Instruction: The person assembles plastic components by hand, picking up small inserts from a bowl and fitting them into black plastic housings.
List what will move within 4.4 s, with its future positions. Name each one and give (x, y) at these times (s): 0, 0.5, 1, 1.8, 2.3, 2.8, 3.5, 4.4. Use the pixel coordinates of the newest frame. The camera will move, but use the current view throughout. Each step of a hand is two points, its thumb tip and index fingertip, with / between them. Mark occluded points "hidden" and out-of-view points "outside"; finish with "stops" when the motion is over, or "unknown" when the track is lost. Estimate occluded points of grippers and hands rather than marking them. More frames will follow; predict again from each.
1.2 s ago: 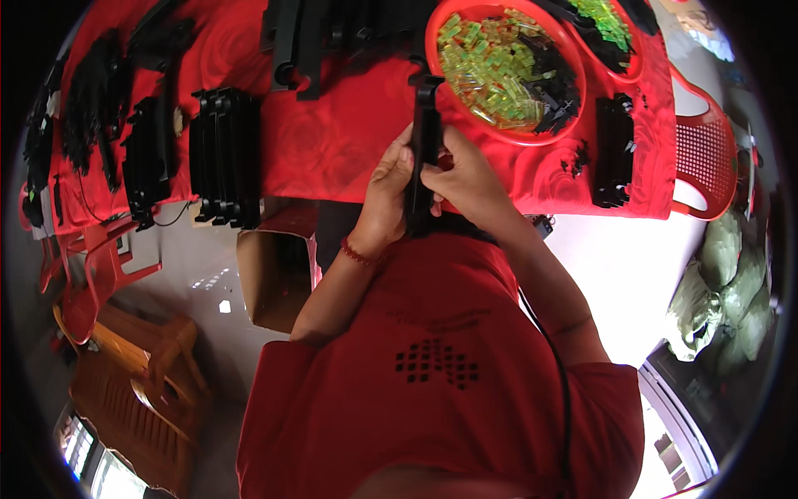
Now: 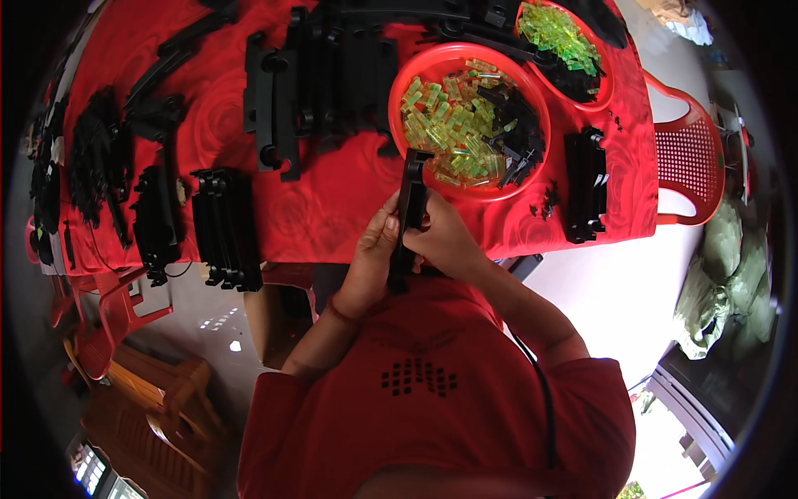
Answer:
long black plastic housing: (408, 220) (403, 190) (402, 196) (403, 198) (402, 201) (401, 196) (384, 204) (404, 197)
small black plastic insert: hidden hidden hidden hidden (454, 127) (443, 146) (427, 170) (441, 165)
left hand: (390, 216)/(400, 190) (374, 189)/(403, 179) (376, 199)/(401, 190) (379, 197)/(401, 187) (377, 195)/(408, 182) (377, 192)/(403, 182) (384, 221)/(405, 188) (382, 198)/(411, 177)
right hand: (399, 231)/(397, 209) (455, 131)/(447, 119) (493, 94)/(489, 86) (500, 94)/(499, 83) (464, 135)/(451, 120) (457, 154)/(444, 143) (440, 173)/(435, 161) (455, 161)/(445, 152)

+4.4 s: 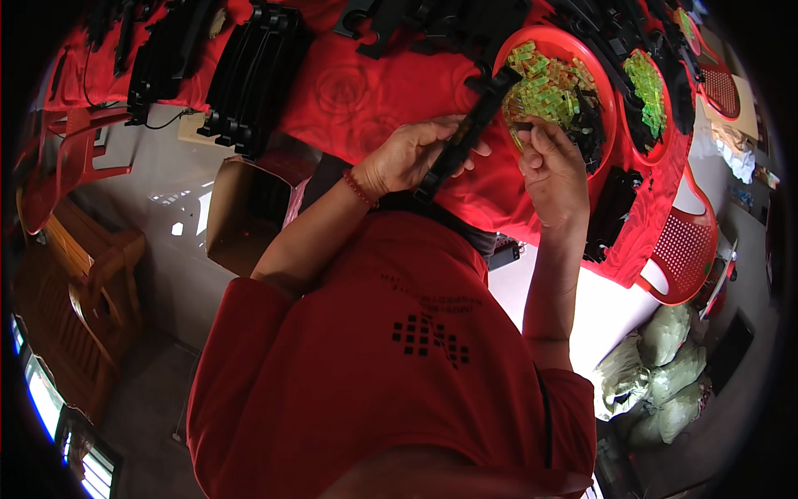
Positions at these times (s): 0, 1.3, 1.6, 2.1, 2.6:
small black plastic insert: (522, 126) (490, 143) (483, 148) (482, 133) (476, 136)
left hand: (449, 123)/(480, 121) (459, 132)/(484, 121) (466, 145)/(483, 123) (446, 110)/(482, 128) (449, 125)/(475, 137)
right hand: (540, 130)/(531, 117) (502, 149)/(505, 138) (494, 153)/(499, 145) (502, 135)/(504, 128) (476, 133)/(478, 128)

